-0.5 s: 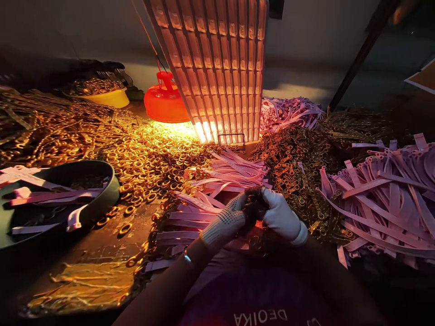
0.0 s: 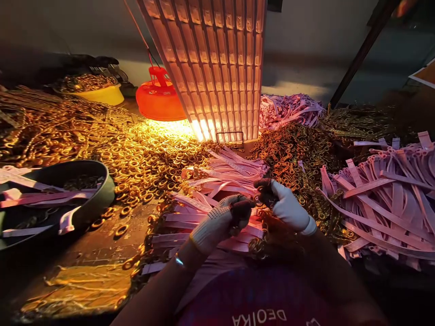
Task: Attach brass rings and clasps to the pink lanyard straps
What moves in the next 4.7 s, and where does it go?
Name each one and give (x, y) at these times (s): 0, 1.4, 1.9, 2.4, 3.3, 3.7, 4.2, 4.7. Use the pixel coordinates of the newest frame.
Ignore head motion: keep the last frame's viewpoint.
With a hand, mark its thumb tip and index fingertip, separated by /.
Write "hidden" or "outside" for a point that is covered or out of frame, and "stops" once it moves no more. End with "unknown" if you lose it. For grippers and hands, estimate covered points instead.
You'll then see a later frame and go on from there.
handful of brass rings: (239, 217) (247, 236) (222, 207) (196, 177) hidden hidden hidden (202, 269)
brass clasp: (260, 194) (261, 210) (277, 196) (271, 206) (253, 216) (250, 222) (266, 222) hidden
pink lanyard strap: hidden hidden (240, 189) (195, 190) (224, 221) (219, 219) (218, 213) (221, 219)
left hand: (255, 203)/(248, 212) (261, 207)/(253, 216) (252, 192)/(250, 193) (210, 157)/(209, 162) (249, 233)/(248, 240) (248, 231)/(248, 243) unknown
right hand: (254, 199)/(251, 188) (259, 229)/(262, 223) (281, 203)/(274, 195) (277, 214)/(267, 205) (260, 227)/(256, 228) (249, 237)/(248, 230) (266, 237)/(269, 234) (293, 204)/(291, 205)

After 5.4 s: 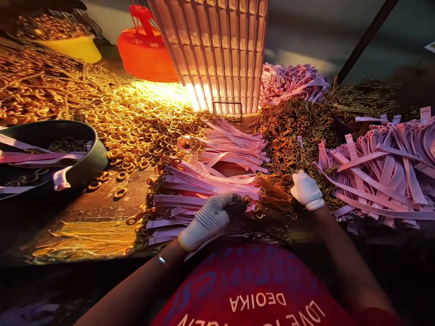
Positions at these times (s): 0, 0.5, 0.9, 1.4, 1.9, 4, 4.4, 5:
handful of brass rings: (237, 211) (240, 210) (239, 203) (226, 190) (231, 193) hidden hidden hidden
brass clasp: (296, 176) (297, 168) (268, 174) (281, 154) (251, 154) (293, 179) (282, 173) (243, 176)
pink lanyard strap: hidden hidden hidden hidden hidden (237, 153) (233, 157) (208, 172)
left hand: (245, 205)/(243, 213) (253, 194)/(252, 207) (251, 189)/(250, 199) (233, 177)/(239, 170) (246, 178)/(240, 189) (265, 174)/(264, 172) (261, 172)/(260, 173) (240, 181)/(232, 192)
right hand: (298, 186)/(295, 183) (292, 174)/(284, 168) (250, 185)/(248, 181) (263, 161)/(260, 162) (243, 163)/(239, 162) (292, 187)/(286, 177) (285, 186)/(277, 171) (246, 186)/(244, 185)

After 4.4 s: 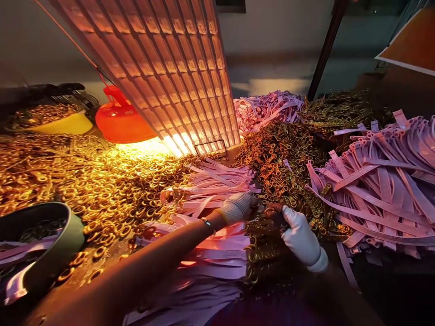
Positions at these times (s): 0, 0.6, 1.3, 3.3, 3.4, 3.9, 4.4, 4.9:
brass clasp: (273, 212) (229, 228) (235, 234) hidden hidden hidden hidden hidden
pink lanyard strap: (221, 199) (186, 237) (195, 234) hidden hidden hidden hidden hidden
brass clasp: hidden hidden hidden hidden hidden (305, 185) (239, 232) (240, 231)
left hand: (254, 209)/(254, 209) (222, 243)/(216, 257) (223, 249)/(219, 266) (251, 243)/(258, 228) (249, 239)/(256, 229) (254, 249)/(259, 237) (252, 252)/(262, 244) (254, 255)/(262, 248)
right hand: (280, 227)/(267, 210) (233, 241)/(232, 240) (240, 249)/(240, 251) (303, 194)/(301, 188) (303, 195)/(301, 190) (308, 194)/(305, 188) (242, 253)/(228, 232) (252, 247)/(228, 231)

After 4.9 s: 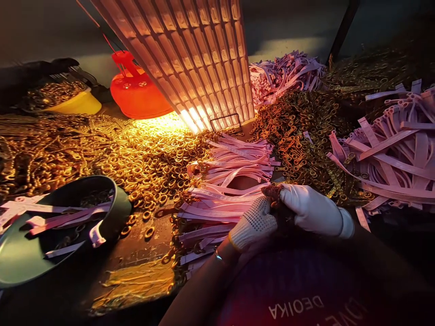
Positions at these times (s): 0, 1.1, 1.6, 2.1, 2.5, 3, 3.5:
brass clasp: (273, 192) (280, 190) (282, 194) (284, 192) (284, 192) (267, 186) (267, 188)
pink lanyard strap: hidden hidden hidden (241, 169) (244, 165) (230, 192) (234, 193)
left hand: (287, 212)/(292, 206) (280, 202)/(277, 209) (283, 193)/(276, 204) unknown
right hand: (285, 205)/(264, 192) (279, 210)/(280, 197) (284, 209)/(287, 205) (292, 202)/(290, 204) (293, 202)/(288, 202) (275, 200)/(267, 195) (275, 196)/(274, 199)

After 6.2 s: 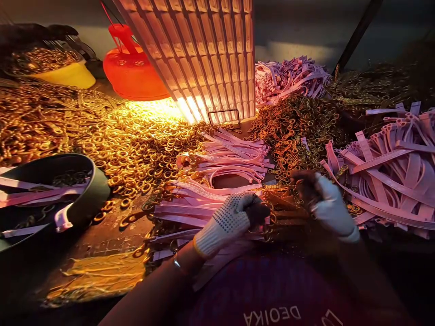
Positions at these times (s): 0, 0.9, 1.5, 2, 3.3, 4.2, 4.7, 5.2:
handful of brass rings: (262, 219) (253, 227) (252, 218) (252, 180) hidden hidden hidden hidden
brass clasp: (299, 182) (273, 187) (269, 198) (294, 177) (257, 194) (264, 198) (266, 202) (276, 196)
pink lanyard strap: hidden hidden hidden hidden (213, 200) (227, 197) (229, 197) (222, 193)
left hand: (267, 207)/(260, 220) (264, 209)/(264, 217) (273, 204)/(262, 209) (268, 157)/(267, 176) (253, 202)/(244, 217) (261, 207)/(255, 220) (261, 209)/(261, 218) unknown
right hand: (301, 191)/(294, 177) (270, 214)/(265, 186) (268, 224)/(270, 218) (295, 185)/(285, 180) (265, 206)/(261, 206) (263, 210)/(263, 208) (272, 209)/(269, 212) (272, 207)/(276, 203)

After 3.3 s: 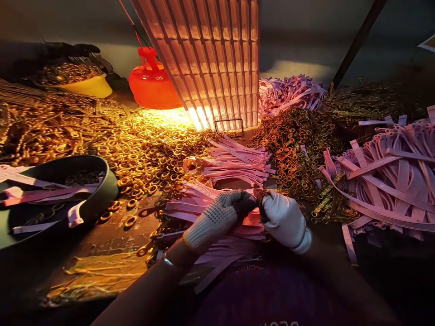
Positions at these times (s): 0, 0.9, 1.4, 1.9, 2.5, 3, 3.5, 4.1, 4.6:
handful of brass rings: hidden hidden hidden hidden (241, 207) (251, 220) (246, 220) (248, 220) (244, 218)
brass clasp: (260, 195) (266, 199) (268, 201) (277, 198) hidden hidden hidden hidden hidden
pink lanyard strap: (221, 197) (233, 194) (235, 195) (228, 191) (218, 194) hidden hidden hidden hidden
brass clasp: hidden hidden hidden hidden (314, 208) (268, 195) (262, 192) (265, 191) (263, 186)
left hand: (257, 200)/(248, 214) (263, 206)/(258, 218) (264, 208)/(264, 218) unknown
right hand: (267, 206)/(263, 206) (266, 210)/(265, 208) (274, 208)/(271, 212) (274, 207)/(278, 204) (320, 210)/(316, 211) (264, 207)/(258, 191) (259, 193)/(261, 183) (262, 195)/(263, 185) (257, 194)/(256, 185)

